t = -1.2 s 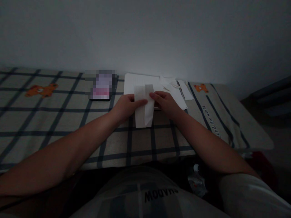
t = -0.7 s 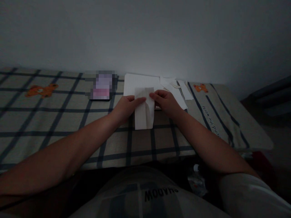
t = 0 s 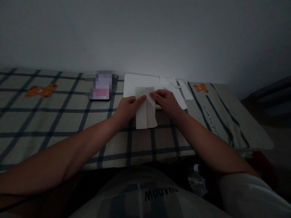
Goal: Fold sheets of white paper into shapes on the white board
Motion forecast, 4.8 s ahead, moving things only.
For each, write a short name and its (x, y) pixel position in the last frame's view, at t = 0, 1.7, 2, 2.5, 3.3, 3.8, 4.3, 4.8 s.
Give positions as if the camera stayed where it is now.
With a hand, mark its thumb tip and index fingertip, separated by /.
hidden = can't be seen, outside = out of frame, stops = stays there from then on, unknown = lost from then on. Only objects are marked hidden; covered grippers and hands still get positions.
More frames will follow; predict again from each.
folded white paper sheet: (145, 108) (146, 111) (145, 111) (144, 110) (144, 104) (144, 101) (141, 98) (142, 97)

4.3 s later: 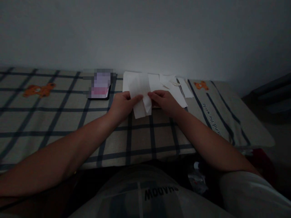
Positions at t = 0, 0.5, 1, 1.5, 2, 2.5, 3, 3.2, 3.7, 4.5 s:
folded white paper sheet: (140, 96) (141, 95) (137, 91) (135, 88) (135, 87) (132, 91) (132, 91) (136, 95) (140, 103) (142, 106)
left hand: (144, 96)/(141, 99) (145, 97)/(141, 99) (142, 95)/(140, 97) (142, 94)/(140, 96) (142, 93)/(140, 94) (137, 89)/(134, 88) (138, 89)/(135, 88) (142, 93)/(139, 93) (145, 97)/(141, 100) (148, 101)/(143, 104)
right hand: (146, 93)/(147, 100) (145, 95)/(148, 101) (144, 97)/(146, 102) (145, 97)/(145, 102) (144, 97)/(147, 103) (142, 101)/(150, 109) (141, 104)/(150, 110) (143, 99)/(151, 108) (146, 95)/(150, 101) (147, 93)/(152, 99)

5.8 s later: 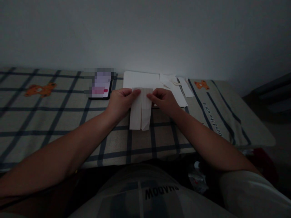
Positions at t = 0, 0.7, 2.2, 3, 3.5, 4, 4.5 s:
folded white paper sheet: (141, 109) (145, 111) (147, 107) (142, 102) (148, 103) (152, 96) (155, 96)
left hand: (141, 89)/(136, 100) (144, 94)/(140, 100) (150, 100)/(147, 103) (146, 97)/(142, 100) (150, 101)/(147, 104) (150, 99)/(148, 101) (144, 98)/(149, 100)
right hand: (146, 95)/(151, 101) (145, 96)/(148, 100) (149, 91)/(153, 96) (146, 94)/(147, 97) (147, 93)/(148, 95) (154, 86)/(154, 87) (155, 85)/(154, 86)

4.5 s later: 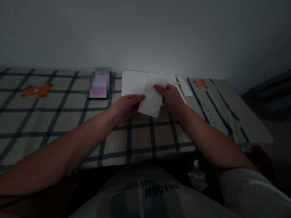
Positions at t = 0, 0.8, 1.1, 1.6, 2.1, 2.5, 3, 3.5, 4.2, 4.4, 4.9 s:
folded white paper sheet: (154, 95) (147, 103) (148, 103) (144, 97) stops
left hand: (143, 97)/(149, 100) (146, 97)/(142, 103) (143, 94)/(142, 98) (138, 95)/(141, 93) (139, 99)/(141, 94) (138, 100)/(141, 95) (138, 98)/(141, 95) (137, 97)/(140, 95) (135, 96)/(139, 93) (140, 99)/(142, 98) (143, 109)/(143, 95)
right hand: (154, 85)/(153, 86) (145, 95)/(146, 97) (146, 94)/(147, 95) (143, 88)/(148, 92) (144, 91)/(149, 93) (144, 92)/(146, 86) (146, 93)/(143, 95) (145, 95)/(142, 96) (146, 95)/(142, 96) (146, 95)/(142, 96) (149, 92)/(147, 95)

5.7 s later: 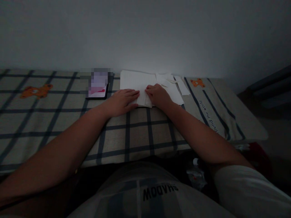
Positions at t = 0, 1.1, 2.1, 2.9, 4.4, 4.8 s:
left hand: (138, 105)/(140, 96) (139, 105)/(141, 102) (139, 106)/(140, 105) unknown

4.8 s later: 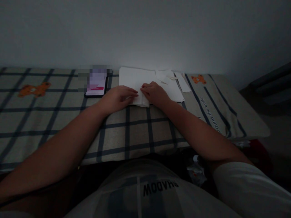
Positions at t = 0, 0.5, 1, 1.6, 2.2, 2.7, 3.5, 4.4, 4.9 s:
folded white paper sheet: (141, 97) (142, 97) (141, 98) (140, 98) (142, 91) (141, 87) (142, 89) stops
left hand: (134, 99)/(138, 97) (134, 105)/(139, 100) (133, 98)/(135, 96) (134, 95)/(137, 91) (132, 93)/(135, 87) (135, 84)/(137, 83) (138, 81)/(138, 83) (137, 93)/(138, 88) (137, 98)/(137, 89)

